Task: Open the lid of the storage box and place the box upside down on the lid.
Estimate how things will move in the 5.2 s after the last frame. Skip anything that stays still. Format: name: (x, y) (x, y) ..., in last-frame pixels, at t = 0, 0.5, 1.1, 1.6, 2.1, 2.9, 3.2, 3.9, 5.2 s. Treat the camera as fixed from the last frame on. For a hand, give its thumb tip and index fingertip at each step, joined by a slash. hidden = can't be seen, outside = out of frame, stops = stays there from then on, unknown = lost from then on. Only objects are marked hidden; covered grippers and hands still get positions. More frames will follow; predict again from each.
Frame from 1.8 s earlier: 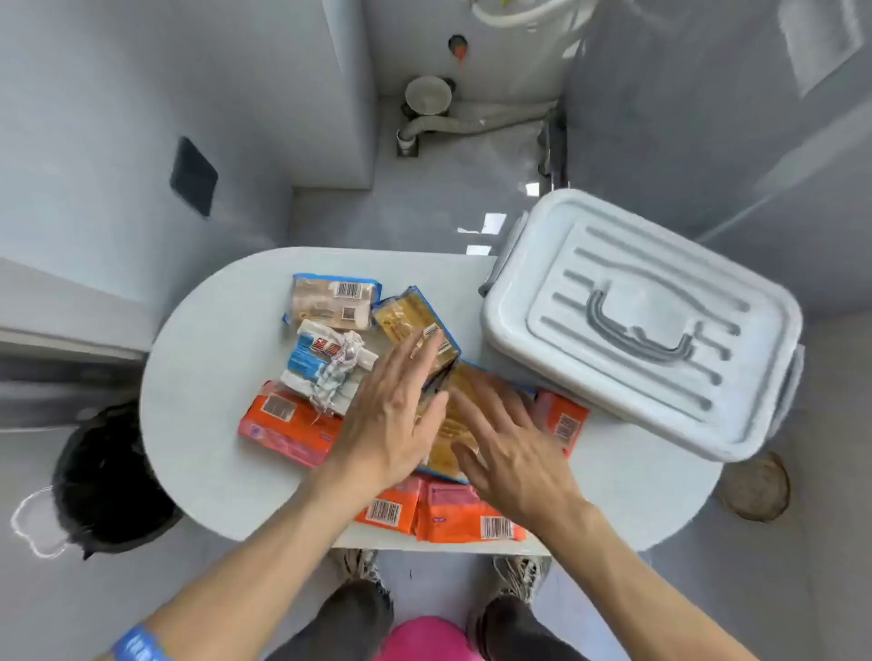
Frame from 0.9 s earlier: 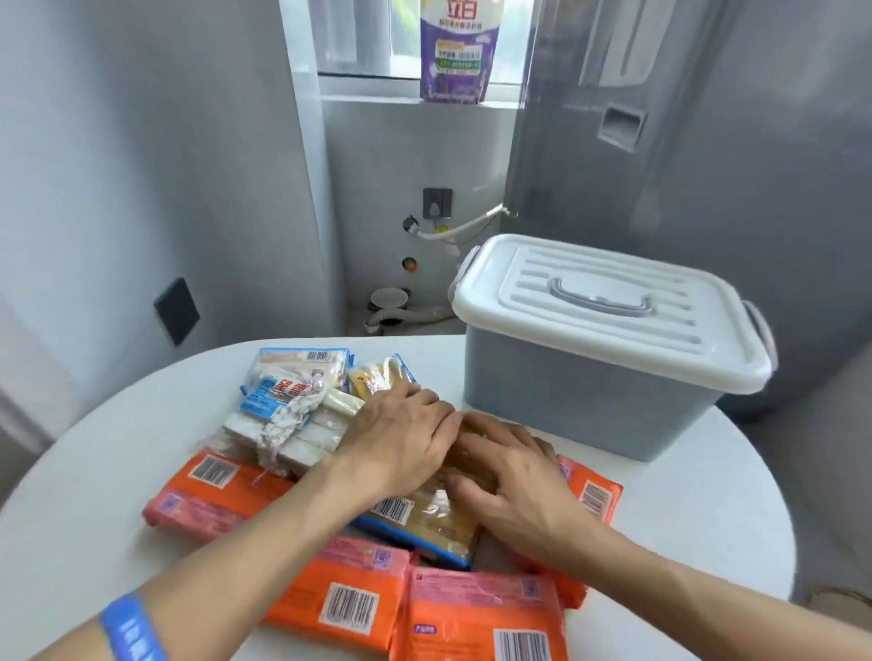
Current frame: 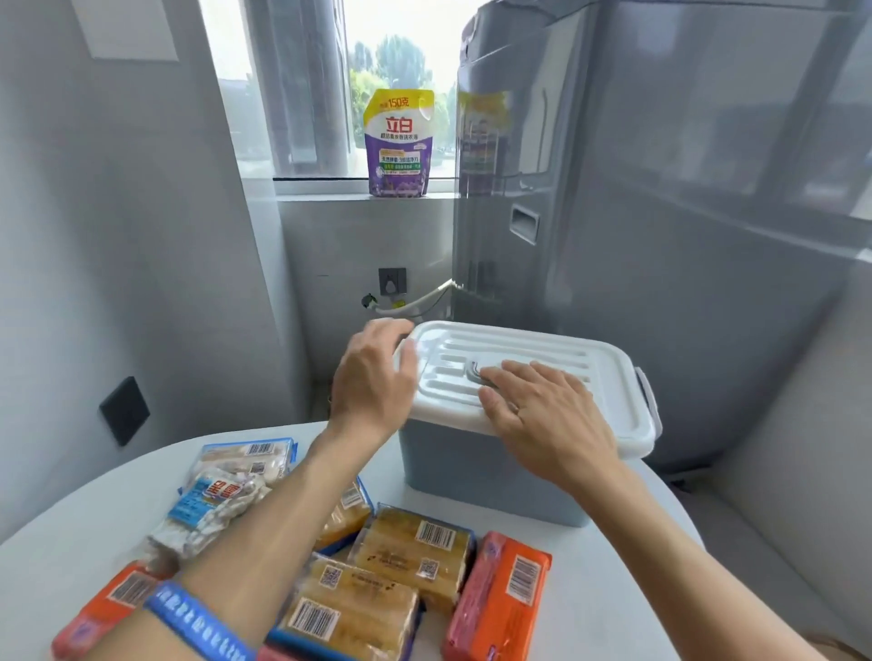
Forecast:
white box lid with handle: (525, 382) (510, 386) (498, 380) (492, 383) (500, 384) (558, 381) (593, 361) (568, 405) (536, 505)
blue storage box: (490, 466) (490, 466) (490, 466) (490, 466) (490, 466) (490, 466) (497, 441) (297, 302) (564, 416)
left hand: (407, 343)/(412, 330) (475, 433)/(499, 380) (500, 429)/(492, 400) (523, 444)/(514, 408) (432, 386)/(394, 363) (493, 423)/(450, 347) (461, 458)/(447, 377) (292, 384)/(287, 376) (453, 376)/(438, 364)
right hand: (484, 389)/(478, 377) (653, 393)/(653, 429) (620, 388)/(643, 417) (601, 401)/(610, 373) (611, 404)/(611, 388) (664, 407)/(682, 395) (709, 399)/(713, 397) (672, 447)/(667, 437) (697, 380)/(656, 414)

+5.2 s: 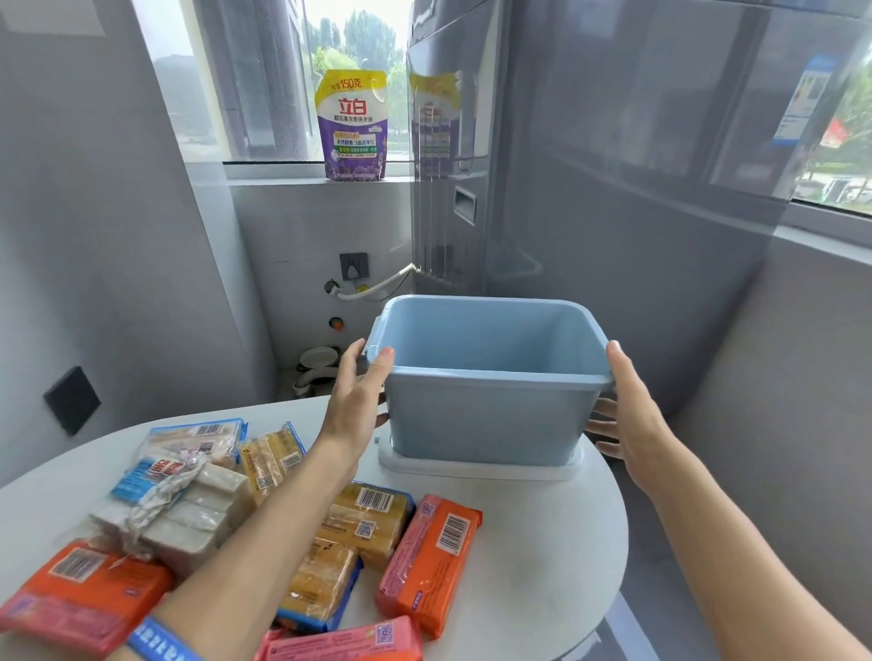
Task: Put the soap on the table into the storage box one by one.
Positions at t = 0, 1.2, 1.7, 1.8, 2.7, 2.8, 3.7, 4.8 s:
blue storage box: (488, 382) (462, 384) stops
orange soap pack: (431, 559) (428, 564) (418, 529) (427, 466) (509, 368) (507, 374) (505, 399) hidden
orange soap pack: (343, 645) (343, 645) (343, 645) (343, 645) (343, 645) (343, 645) (343, 645) (511, 316)
yellow soap in blue-edged wrapper: (365, 519) (371, 521) (344, 471) (317, 417) (419, 353) (424, 363) (395, 391) (395, 391)
yellow soap in blue-edged wrapper: (316, 582) (316, 582) (316, 582) (316, 582) (316, 582) (316, 582) (316, 582) (314, 329)
left hand: (384, 348)/(375, 339) (368, 559)/(385, 497) (361, 470)/(379, 419) (306, 366)/(356, 374) (428, 350)/(410, 344) (424, 361)/(410, 353) (393, 357)/(407, 351) (297, 273)/(365, 310)
right hand: (602, 344)/(577, 379) (454, 555)/(396, 500) (423, 543)/(405, 457) (431, 460)/(408, 445) (495, 376)/(513, 351) (496, 382)/(508, 364) (485, 361)/(463, 358) (519, 288)/(458, 320)

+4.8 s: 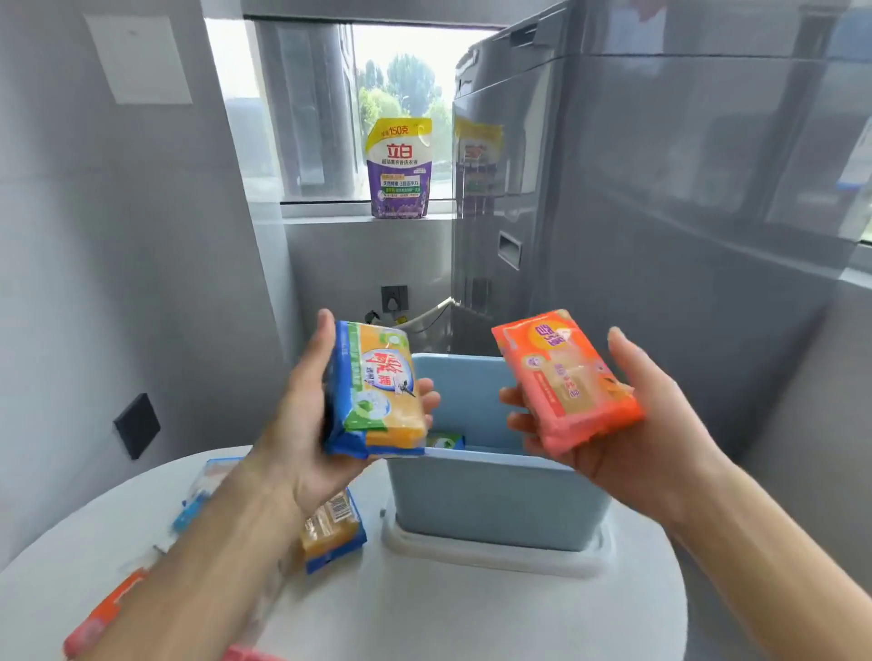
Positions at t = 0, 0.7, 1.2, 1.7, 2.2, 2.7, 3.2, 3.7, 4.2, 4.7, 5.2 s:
orange soap pack: (565, 379) (510, 445) (516, 450) hidden hidden hidden hidden hidden hidden hidden hidden
yellow soap in blue-edged wrapper: (375, 388) (445, 436) (429, 427) stops
yellow soap in blue-edged wrapper: (331, 529) (331, 529) (331, 529) (331, 529) (307, 496) (301, 510) (327, 442) (559, 389) (547, 435) (522, 452) (522, 452)
pale soap in blue-edged wrapper: (218, 476) (218, 476) (218, 476) (218, 476) (263, 478) (255, 479) (235, 367) (470, 389) (504, 436) (497, 449) (497, 449)
left hand: (359, 332)/(417, 364) (418, 414)/(431, 412) (442, 412)/(457, 405) (252, 516)/(249, 494) (266, 491)/(269, 464) (267, 490)/(254, 466) (237, 339)/(274, 343) (482, 378)/(469, 380) (474, 435)/(473, 433) (475, 402)/(491, 396) (153, 609)/(174, 529)
right hand: (574, 351)/(511, 378) (518, 453)/(523, 450) (510, 430)/(502, 432) (313, 522)/(303, 496) (300, 526)/(323, 502) (298, 537)/(324, 513) (361, 453)/(308, 424) (536, 354)/(555, 349) (543, 410)/(538, 400) (504, 430)/(492, 432) outside

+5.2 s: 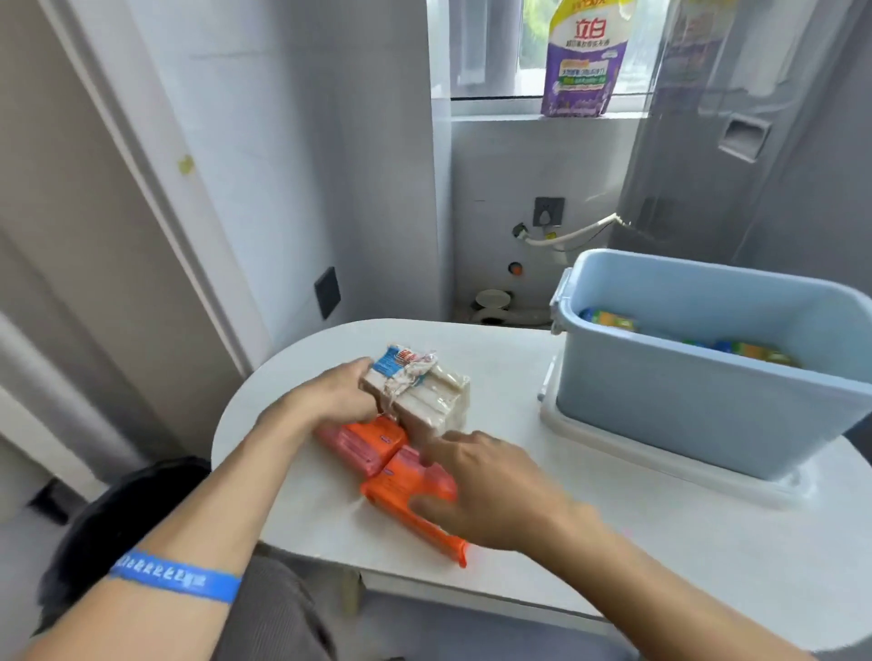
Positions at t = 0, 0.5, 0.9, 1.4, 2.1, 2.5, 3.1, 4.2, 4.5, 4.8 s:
orange soap pack: (409, 502) (447, 481) (510, 431) (735, 311) (759, 342) (760, 354) (619, 322) stops
orange soap pack: (362, 440) (348, 445) (400, 411) (644, 273) (643, 308) (635, 324) (620, 310) stops
white soap multipack in torn wrapper: (417, 390) (417, 390) (417, 390) (417, 390) (417, 390) (417, 390) (417, 390) (544, 213) (714, 234) (697, 314)
left hand: (366, 414)/(375, 364) (357, 487)/(371, 360) (411, 386)/(425, 380) (645, 258)/(660, 273) (621, 287)/(629, 273) (601, 304)/(642, 304) (568, 299)/(585, 284) (465, 194)/(512, 206) (651, 306)/(647, 312) (666, 356)/(615, 358)
right hand: (414, 492)/(425, 467) (444, 506)/(457, 454) (522, 404)/(491, 415) (752, 269)/(714, 287) (792, 315)/(802, 299) (793, 337)/(752, 339) (649, 305)/(619, 315) (527, 237)/(597, 190) (680, 262)/(754, 256) (711, 320)/(723, 301)

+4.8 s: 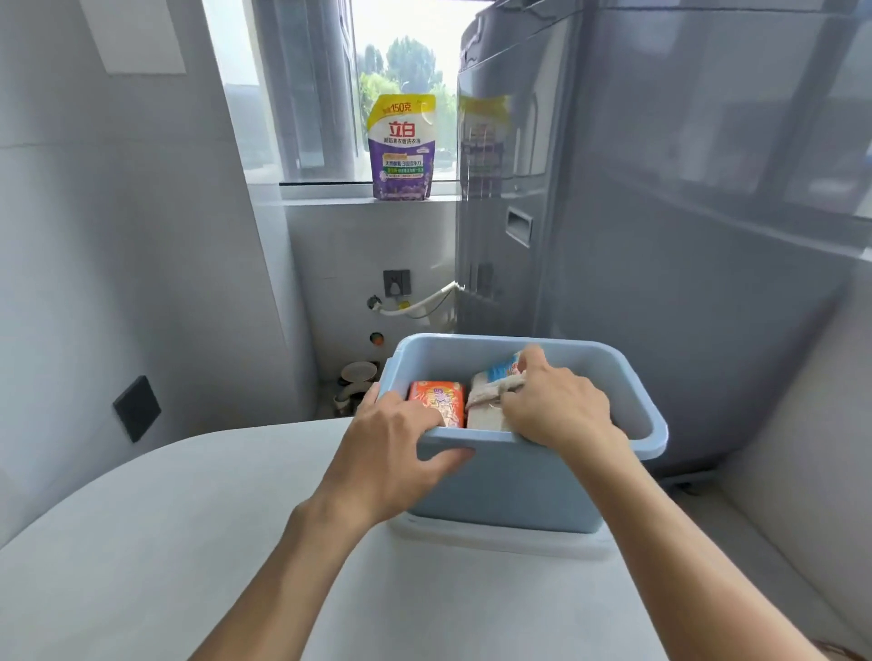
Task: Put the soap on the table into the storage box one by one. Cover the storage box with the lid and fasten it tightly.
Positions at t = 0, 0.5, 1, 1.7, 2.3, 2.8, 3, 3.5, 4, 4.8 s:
white box lid with handle: (497, 536) (497, 536) (497, 536) (497, 536) (535, 485) (629, 489) (607, 444) (355, 409) stops
blue storage box: (511, 439) (507, 439) (488, 429) (350, 468) (350, 452) (340, 448) (357, 459) (352, 510) stops
white soap multipack in torn wrapper: (496, 395) (508, 402) (350, 418) (350, 418) (350, 418) (350, 418) (350, 418) hidden hidden hidden
left hand: (472, 447)/(435, 452) (443, 458)/(433, 446) (421, 470)/(412, 454) (364, 490)/(351, 465) (432, 470)/(404, 460) (424, 466)/(398, 453) (443, 473)/(434, 450) (184, 398)/(194, 395) (220, 428)/(229, 404) (224, 433)/(232, 438)
right hand: (513, 394)/(521, 373) (523, 409)/(551, 426) (589, 459)/(584, 461) (434, 479)/(408, 450) (487, 558)/(494, 484) (572, 503)/(627, 498) (568, 460)/(614, 451) (334, 486)/(352, 424) (406, 406)/(385, 412) (469, 407)/(466, 398)

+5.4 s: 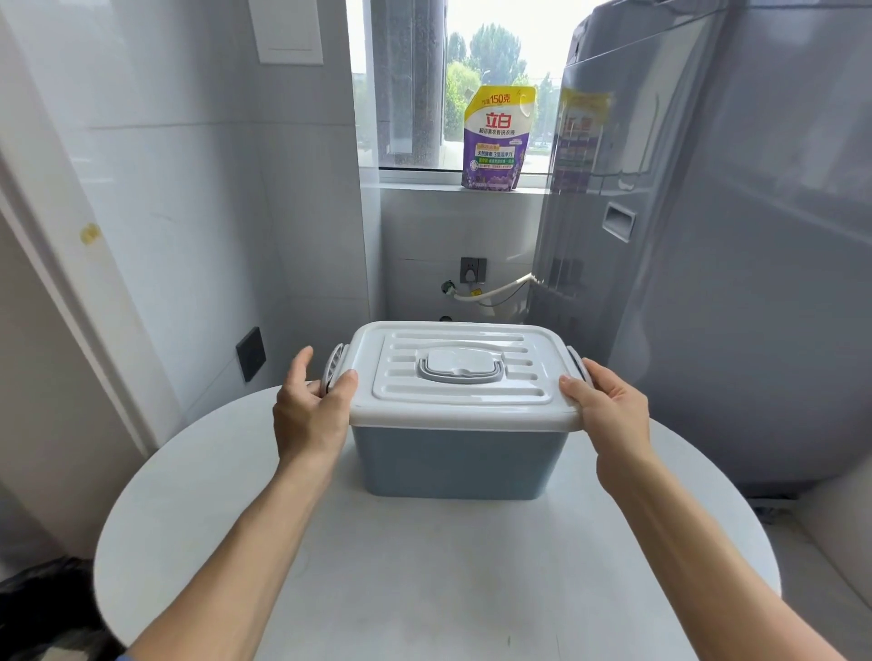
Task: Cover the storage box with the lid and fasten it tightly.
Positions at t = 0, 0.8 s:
left hand: (351, 374)/(317, 352) (374, 386)/(350, 354)

